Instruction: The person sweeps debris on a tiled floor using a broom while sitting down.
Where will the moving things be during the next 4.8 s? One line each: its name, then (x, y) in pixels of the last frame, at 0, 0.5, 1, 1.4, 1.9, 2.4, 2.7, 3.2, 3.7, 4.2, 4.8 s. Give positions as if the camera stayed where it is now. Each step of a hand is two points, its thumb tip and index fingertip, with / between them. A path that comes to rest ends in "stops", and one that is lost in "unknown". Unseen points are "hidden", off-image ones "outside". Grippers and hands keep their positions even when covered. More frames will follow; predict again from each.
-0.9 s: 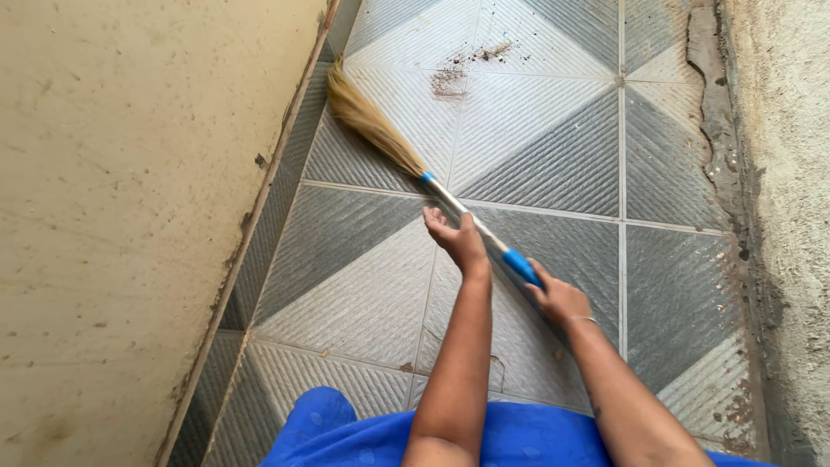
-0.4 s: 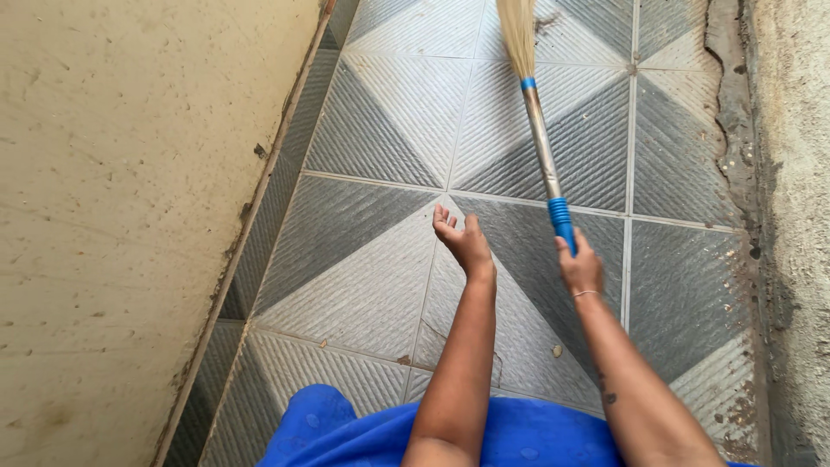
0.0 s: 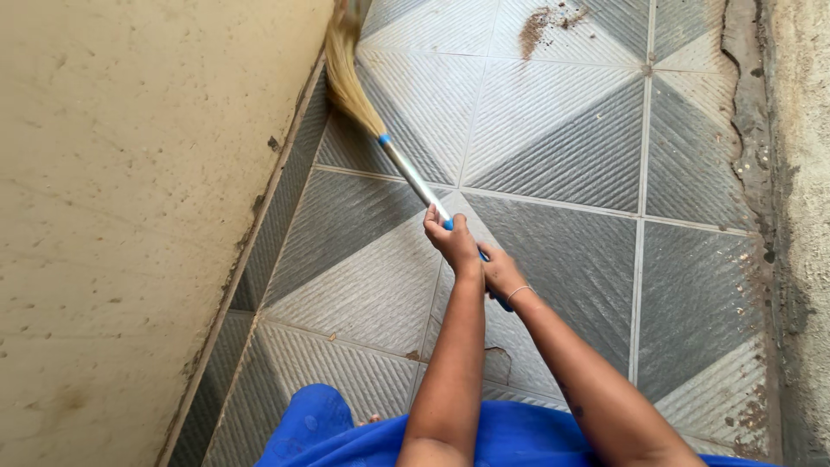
grass broom with blue and silver handle: (401, 162) (479, 111) (401, 131) (367, 89) (468, 89) (626, 40) (695, 102) (697, 60) (635, 132) (674, 69) (567, 146)
left hand: (459, 215)/(434, 204) (421, 210)/(405, 197) (394, 212)/(387, 201) (393, 216)/(389, 205) (399, 218)/(396, 207) (499, 181)/(500, 172) (573, 165)/(571, 154) (569, 181)/(565, 168) (571, 223)/(565, 213) (576, 199)/(571, 188) (517, 188)/(514, 179)
right hand: (472, 254)/(476, 242) (492, 208)/(494, 205) (438, 203)/(436, 217) (403, 169)/(405, 178) (477, 158)/(468, 173) (576, 131)/(560, 141) (638, 154)/(612, 167) (639, 148)/(624, 159) (594, 209)/(608, 205) (654, 178)/(657, 168) (511, 247)/(548, 211)

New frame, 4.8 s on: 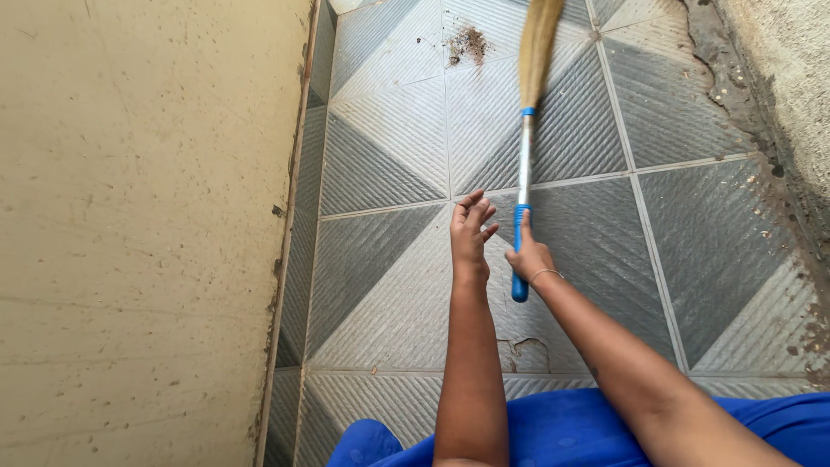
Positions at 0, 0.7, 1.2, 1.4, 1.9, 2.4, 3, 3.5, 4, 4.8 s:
grass broom with blue and silver handle: (527, 145) (618, 66) (505, 153) (472, 139) (638, 99) (496, 143) (622, 100) (504, 134) (599, 122) (408, 163)
left hand: (483, 201)/(481, 193) (493, 202)/(491, 193) (481, 208)/(479, 202) (463, 204)/(462, 199) (474, 209)/(473, 201) (489, 208)/(488, 200) (488, 212)/(487, 207) (489, 218)/(488, 214) (488, 225)/(486, 223) (457, 233)/(448, 230)
right hand: (511, 251)/(533, 208) (593, 158)/(602, 148) (500, 256)/(526, 221) (490, 237)/(502, 201) (598, 176)/(612, 163) (508, 232)/(520, 198) (589, 189)/(613, 166) (518, 231)/(523, 221) (577, 221)/(599, 195) (459, 251)/(459, 224)

